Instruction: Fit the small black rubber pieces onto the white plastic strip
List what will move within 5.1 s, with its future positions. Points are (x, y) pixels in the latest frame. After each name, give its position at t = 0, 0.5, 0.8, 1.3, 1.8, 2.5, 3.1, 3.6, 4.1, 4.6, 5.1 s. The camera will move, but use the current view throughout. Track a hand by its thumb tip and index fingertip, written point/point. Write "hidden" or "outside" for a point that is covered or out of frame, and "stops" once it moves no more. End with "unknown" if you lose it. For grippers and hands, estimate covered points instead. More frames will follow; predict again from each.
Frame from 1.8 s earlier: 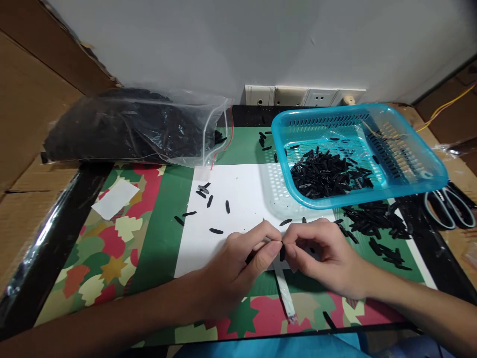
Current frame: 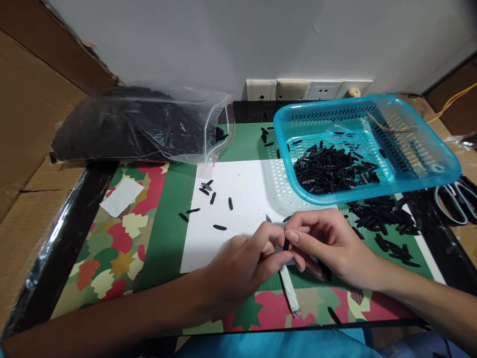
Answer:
white strip-shaped tool with a pointed blade: (285, 272) (285, 272) (285, 272) (285, 272) (285, 272) (285, 272) (292, 260) (291, 282) (335, 264) (337, 260) (336, 259)
small black rubber piece: (286, 244) (286, 243) (285, 243) (284, 242) (282, 241) (269, 214) (266, 205) (268, 206) (276, 218) stops
handful of small black rubber pieces: (261, 257) (255, 259) (251, 258) (247, 255) (254, 258) hidden hidden hidden (244, 239) stops
left hand: (286, 253)/(281, 250) (278, 255)/(279, 264) (279, 251)/(285, 256) (281, 245)/(286, 256) (276, 250)/(288, 249) (272, 217)/(264, 231) (268, 208)/(268, 219) (268, 209)/(267, 225) (276, 223)/(271, 237) (273, 226)/(266, 239) (273, 227)/(265, 240)
right hand: (283, 240)/(288, 253) (284, 235)/(287, 245) (294, 245)/(283, 247) (291, 247)/(282, 244) (289, 247)/(281, 250) (273, 262)/(270, 258) (302, 253)/(269, 245) (303, 270)/(280, 271) (318, 254)/(305, 258) (306, 241)/(304, 252) (309, 240)/(306, 257)

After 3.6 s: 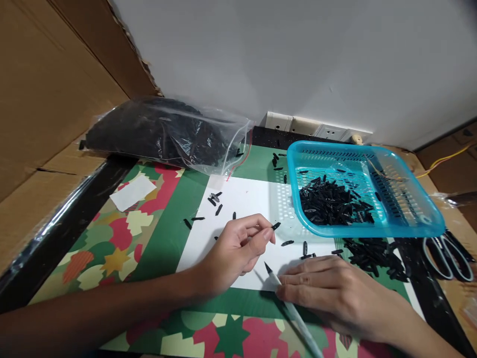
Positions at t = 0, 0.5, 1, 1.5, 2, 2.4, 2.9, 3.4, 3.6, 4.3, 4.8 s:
white strip-shaped tool with a pointed blade: (290, 307) (336, 295) (338, 291) (337, 290) (319, 304) (317, 304) (333, 298) (338, 297) (342, 299) (344, 298) (346, 295)
small black rubber piece: (276, 227) (281, 240) stops
left hand: (276, 229)/(272, 245) (281, 245)/(273, 258) (276, 247)/(268, 259) (276, 248)/(267, 260) (278, 252)/(268, 266) (284, 249)/(279, 266) (282, 246)/(272, 262) (281, 244)/(271, 260) (281, 244)/(271, 260) (282, 251)/(272, 265) (282, 249)/(273, 265)
right hand: (302, 297)/(278, 294) (318, 283)/(307, 284) (308, 267)/(306, 279) (310, 267)/(308, 283) (298, 271)/(300, 289) (304, 270)/(292, 292) (302, 258)/(312, 287) (301, 265)/(320, 291) (304, 268)/(315, 291) (301, 267)/(320, 289) (299, 265)/(319, 287)

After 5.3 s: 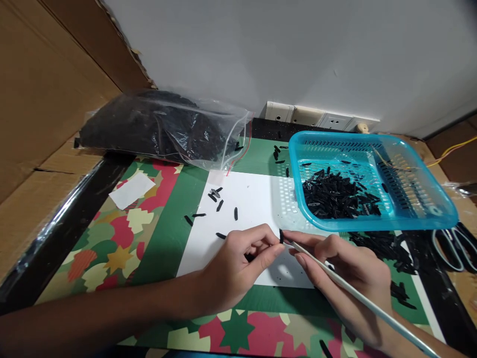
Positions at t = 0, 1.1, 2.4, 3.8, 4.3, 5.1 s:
white strip-shaped tool with a pointed blade: (352, 291) (310, 289) (299, 282) stops
small black rubber piece: (281, 237) (277, 225) (283, 241) (292, 258) hidden hidden
left hand: (282, 245)/(275, 261) (279, 233)/(270, 249) (279, 246)/(273, 262) (288, 254)/(274, 274) (256, 211)/(279, 245) (248, 223)/(273, 242)
right hand: (299, 261)/(318, 280) (302, 252)/(294, 256) (306, 259)/(297, 242) (306, 263)/(293, 258) (333, 217)/(337, 203) (269, 298)/(245, 273)

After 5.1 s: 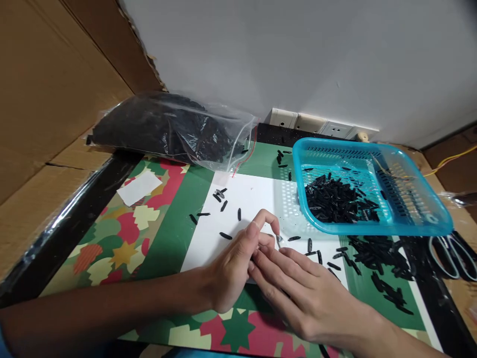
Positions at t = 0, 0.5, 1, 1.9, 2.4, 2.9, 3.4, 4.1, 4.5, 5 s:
small black rubber piece: hidden hidden (282, 267) (294, 251) (294, 249) (293, 254) (294, 254) (295, 266) (297, 274) (294, 267)
handful of small black rubber pieces: hidden hidden hidden (256, 255) (255, 253) (254, 257) (255, 256) (256, 261) (257, 269) (256, 262)
left hand: (254, 221)/(277, 242) (260, 215)/(278, 240) (276, 223)/(275, 243) (291, 248)/(284, 255) (289, 244)/(285, 251) (286, 244)/(278, 263) (287, 248)/(283, 261) (287, 256)/(287, 270) (286, 267)/(287, 281) (285, 258)/(285, 274)
right hand: (272, 296)/(249, 270) (272, 287)/(249, 264) (305, 282)/(285, 277) (300, 257)/(296, 251) (301, 257)/(297, 253) (303, 260)/(296, 259) (305, 260)/(296, 261) (298, 274)/(294, 282) (299, 288)/(301, 306) (302, 275)/(298, 290)

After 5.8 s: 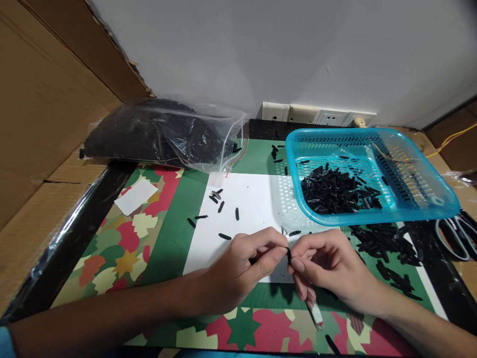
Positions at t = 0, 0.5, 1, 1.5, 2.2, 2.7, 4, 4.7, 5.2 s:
small black rubber piece: (289, 257) (296, 267) (292, 249) (290, 254) (290, 257) (290, 256) (288, 245) (288, 254) (285, 261)
left hand: (285, 250)/(285, 265) (293, 262)/(285, 272) (289, 252)/(281, 268) (289, 248)/(280, 267) (291, 254)/(281, 271) (290, 261)/(290, 276) (287, 245)/(285, 260) (286, 244)/(280, 267) (292, 248)/(277, 273)
right hand: (290, 275)/(292, 280) (291, 275)/(291, 288) (298, 255)/(299, 266) (296, 262)/(289, 269) (295, 261)/(293, 275) (297, 260)/(297, 285) (295, 255)/(305, 275) (300, 257)/(293, 260) (297, 262)/(289, 268)

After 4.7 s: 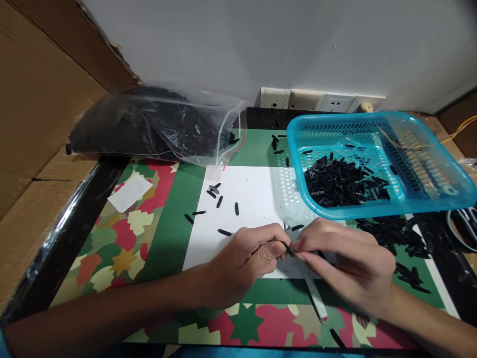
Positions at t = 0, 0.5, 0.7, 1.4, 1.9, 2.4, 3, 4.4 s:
small black rubber piece: (290, 251) (287, 259) (288, 261) (287, 254) (292, 264) (295, 274) (294, 284) (294, 258)
handful of small black rubber pieces: hidden hidden hidden (255, 251) (256, 260) (257, 266) (256, 272) hidden
left hand: (288, 241)/(282, 263) (294, 245)/(278, 271) (298, 251)/(273, 273) (290, 246)/(276, 268) (294, 264)/(277, 279) (303, 276)/(275, 287) (300, 290)/(280, 310) (297, 265)/(287, 283)
right hand: (302, 253)/(296, 258) (300, 258)/(291, 267) (303, 261)/(290, 271) (308, 257)/(291, 264) (302, 262)/(296, 269) (298, 274)/(296, 276) (297, 282)/(301, 287) (300, 259)/(296, 264)

